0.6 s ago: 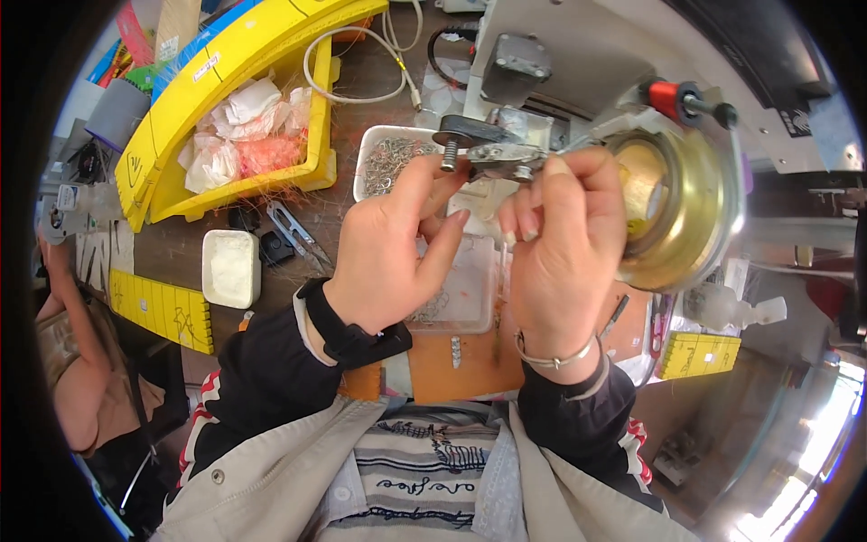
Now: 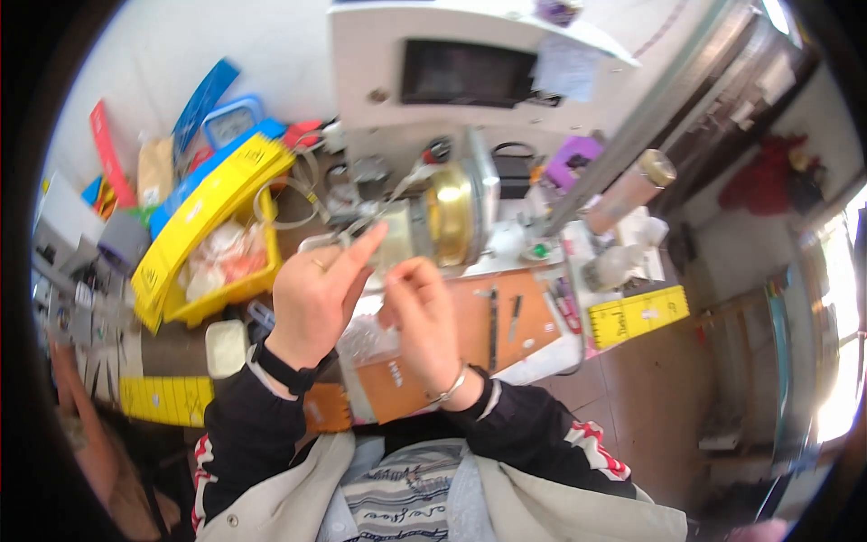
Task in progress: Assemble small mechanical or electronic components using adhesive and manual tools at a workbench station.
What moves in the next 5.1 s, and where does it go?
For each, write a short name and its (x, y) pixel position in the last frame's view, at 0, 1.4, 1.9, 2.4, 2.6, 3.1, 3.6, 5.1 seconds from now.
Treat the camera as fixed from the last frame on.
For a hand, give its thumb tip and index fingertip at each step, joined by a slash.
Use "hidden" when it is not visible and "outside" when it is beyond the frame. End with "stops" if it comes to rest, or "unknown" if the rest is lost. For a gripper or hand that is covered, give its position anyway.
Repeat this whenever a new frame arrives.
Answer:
bundle of clear nylon lines: hidden (660, 198) (647, 218) (651, 222) (654, 220) (660, 217) (685, 164) (685, 164)
single thin clear nylon line: hidden hidden hidden hidden hidden (521, 348) (492, 333) (444, 208)
left hand: (366, 272)/(379, 238) (507, 246)/(511, 268) (475, 309)/(485, 332) (483, 360)/(463, 312) (487, 386)/(493, 341) (475, 373)/(485, 362) (460, 349)/(463, 338) (425, 217)/(425, 203)
right hand: (386, 276)/(389, 278) (619, 227)/(605, 215) (636, 228)/(625, 216) (646, 229)/(629, 216) (648, 229)/(627, 207) (651, 224)/(638, 206) (587, 307)/(601, 266) (461, 211)/(455, 204)

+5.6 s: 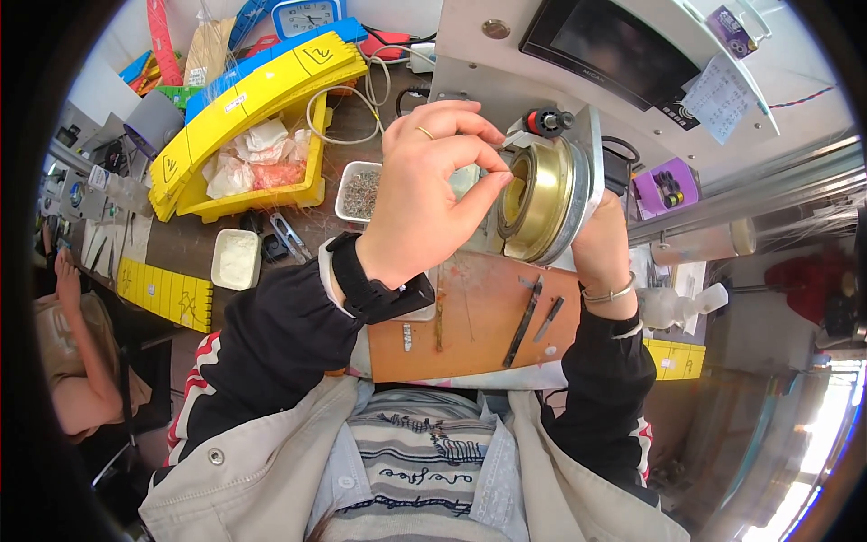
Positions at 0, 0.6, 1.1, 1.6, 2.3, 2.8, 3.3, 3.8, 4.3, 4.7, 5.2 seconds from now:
single thin clear nylon line: (518, 176) (489, 186) (492, 193) (544, 221) (551, 214) (504, 191) (452, 168) (470, 170) (451, 223) (463, 170) (462, 214)
left hand: (491, 175)/(495, 167) (381, 159)/(377, 157) (382, 171)/(386, 159) (390, 200)/(411, 151) (386, 201)/(410, 153) (411, 204)/(436, 157) (412, 133)/(431, 118) (458, 166)/(456, 170) (433, 276)/(436, 261) (444, 150)/(464, 134) (433, 246)/(442, 239)
right hand: (546, 198)/(540, 189) (614, 231)/(614, 221) (610, 247)/(613, 227) (647, 280)/(648, 267) (649, 254)/(651, 251) (597, 320)/(630, 291) (449, 175)/(451, 154) (471, 164)/(464, 161) (454, 205)/(432, 207) (463, 173)/(455, 174) (468, 204)/(452, 207)

